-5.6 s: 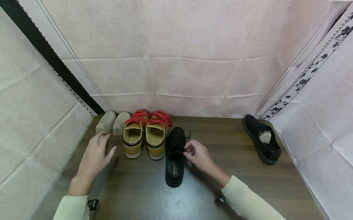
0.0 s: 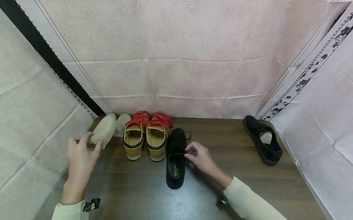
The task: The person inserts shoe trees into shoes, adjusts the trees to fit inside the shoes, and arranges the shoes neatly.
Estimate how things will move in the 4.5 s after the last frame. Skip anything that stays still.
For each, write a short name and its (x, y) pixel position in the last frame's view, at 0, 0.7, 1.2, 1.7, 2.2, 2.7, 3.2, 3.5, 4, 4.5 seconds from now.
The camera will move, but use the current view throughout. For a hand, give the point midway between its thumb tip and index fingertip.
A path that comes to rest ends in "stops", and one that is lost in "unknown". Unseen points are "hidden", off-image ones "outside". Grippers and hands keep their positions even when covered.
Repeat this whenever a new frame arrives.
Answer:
beige foam shoe tree: (104, 131) (117, 127) (126, 129) (136, 133) (148, 138) (155, 145) (162, 154) (163, 158) (167, 161) (169, 163)
left hand: (95, 138) (106, 133) (115, 135) (125, 138) (136, 140) (144, 145) (152, 150) (156, 152) (161, 156) (164, 158)

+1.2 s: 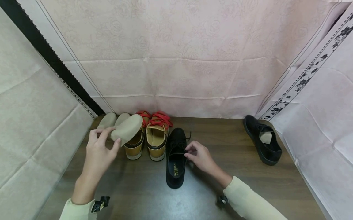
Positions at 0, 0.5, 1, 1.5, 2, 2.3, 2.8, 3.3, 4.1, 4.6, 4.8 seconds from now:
beige foam shoe tree: (126, 129) (136, 133) (148, 138) (155, 145) (162, 154) (164, 157) (167, 160) (169, 163) (173, 164) (175, 163) (176, 163)
left hand: (115, 135) (125, 137) (136, 140) (144, 145) (152, 149) (156, 151) (161, 155) (164, 157) (170, 161) (174, 161) (175, 160)

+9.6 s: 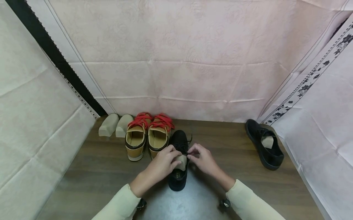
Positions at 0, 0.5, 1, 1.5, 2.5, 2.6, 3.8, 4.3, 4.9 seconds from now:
left hand: (181, 159) (180, 159) (179, 155) (180, 153) (179, 152) (179, 152) (175, 150) (171, 150) (166, 152)
right hand: (187, 155) (186, 155) (186, 155) (187, 155) (186, 155) (186, 155) (179, 178) (177, 182) (178, 182)

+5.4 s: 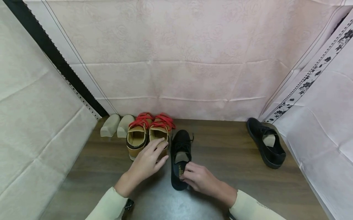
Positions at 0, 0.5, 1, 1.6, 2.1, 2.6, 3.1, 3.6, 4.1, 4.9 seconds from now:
beige foam shoe tree: (181, 158) (188, 157) (197, 155) (207, 154) (215, 152) (224, 149) (231, 147) (237, 143) (243, 141) (247, 139)
black lace-up shoe: (181, 159) (187, 159) (196, 157) (206, 157) (214, 155) (222, 152) (229, 150) (236, 146) (241, 144) (244, 142)
left hand: (167, 150) (170, 151) (176, 151) (183, 151) (187, 151) (190, 151) (193, 150) unknown
right hand: (181, 180) (189, 178) (198, 177) (207, 175) (215, 173) (226, 168) (233, 165) (240, 161) (246, 157) (253, 155)

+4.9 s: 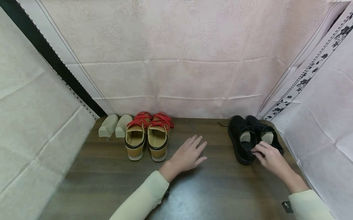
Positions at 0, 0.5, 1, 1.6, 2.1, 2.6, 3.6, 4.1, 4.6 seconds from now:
left hand: (205, 150) (206, 152) (204, 152) (199, 149) (192, 146) (180, 145) (160, 150) (157, 150) (157, 150)
right hand: (251, 153) (256, 153) (258, 153) (255, 151) (243, 148) (231, 146) (212, 143) (204, 144) (197, 150)

